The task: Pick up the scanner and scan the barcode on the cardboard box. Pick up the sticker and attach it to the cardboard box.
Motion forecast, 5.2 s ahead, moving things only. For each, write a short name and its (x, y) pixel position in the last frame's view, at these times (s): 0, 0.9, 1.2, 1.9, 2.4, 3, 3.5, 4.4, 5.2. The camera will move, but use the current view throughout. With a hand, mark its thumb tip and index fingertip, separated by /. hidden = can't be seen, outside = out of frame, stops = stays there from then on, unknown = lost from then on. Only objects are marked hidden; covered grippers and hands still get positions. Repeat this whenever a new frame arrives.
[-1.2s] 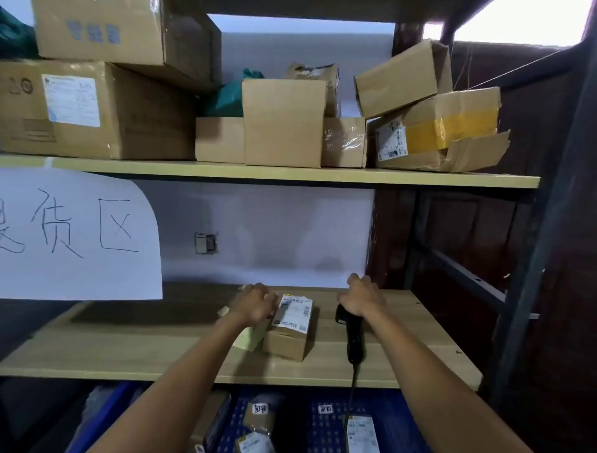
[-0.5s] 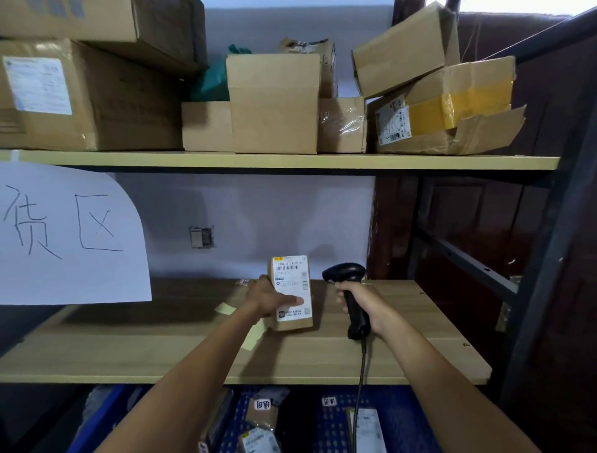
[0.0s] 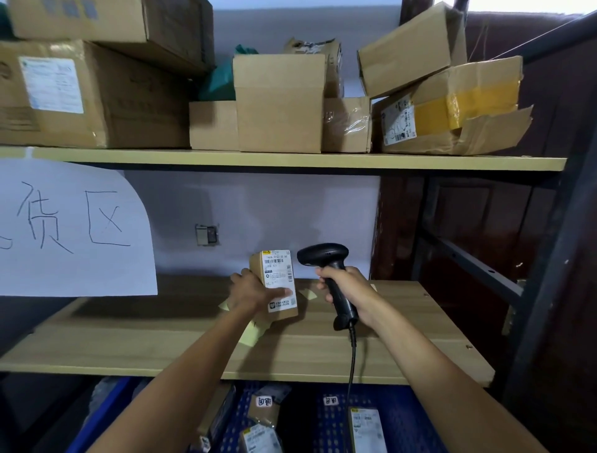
small cardboard box with shipping label: (276, 284) (297, 310) (300, 320) (302, 320) (302, 320) (302, 320) (302, 320) (302, 320) (296, 340)
black handheld barcode scanner: (335, 278) (366, 318) (363, 319) (361, 323) stops
red-bordered white sticker: hidden hidden (224, 327) (224, 327) hidden hidden (295, 297) (299, 325) (298, 332)
left hand: (292, 292)/(255, 279) (303, 309)/(294, 318) (308, 308)/(294, 319) (255, 298)/(255, 300) (240, 328)/(229, 326) (224, 310)/(222, 321) (286, 302)/(288, 296) (299, 331)/(301, 313) (279, 345)/(293, 322)
right hand: (316, 271)/(320, 279) (346, 312)/(355, 315) (347, 315)/(359, 314) (347, 300)/(366, 311) (345, 281)/(362, 277) (325, 267)/(333, 258) (300, 303)/(293, 291) (302, 331)/(303, 321) (309, 345)/(305, 319)

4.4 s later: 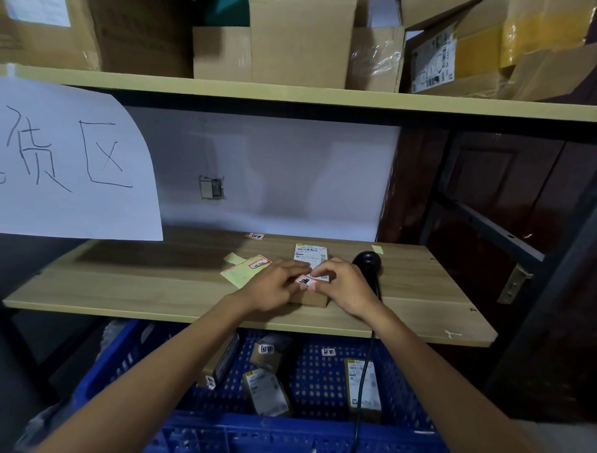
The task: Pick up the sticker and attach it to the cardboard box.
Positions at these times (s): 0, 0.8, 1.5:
small cardboard box with shipping label: (311, 275) (303, 294) (275, 384)
red-bordered white sticker: (306, 280) (306, 286) (275, 355)
left hand: (306, 286)/(308, 269) (286, 298)/(301, 277) (256, 376)/(275, 357)
right hand: (309, 286)/(310, 276) (316, 300)/(313, 275) (295, 374)/(282, 352)

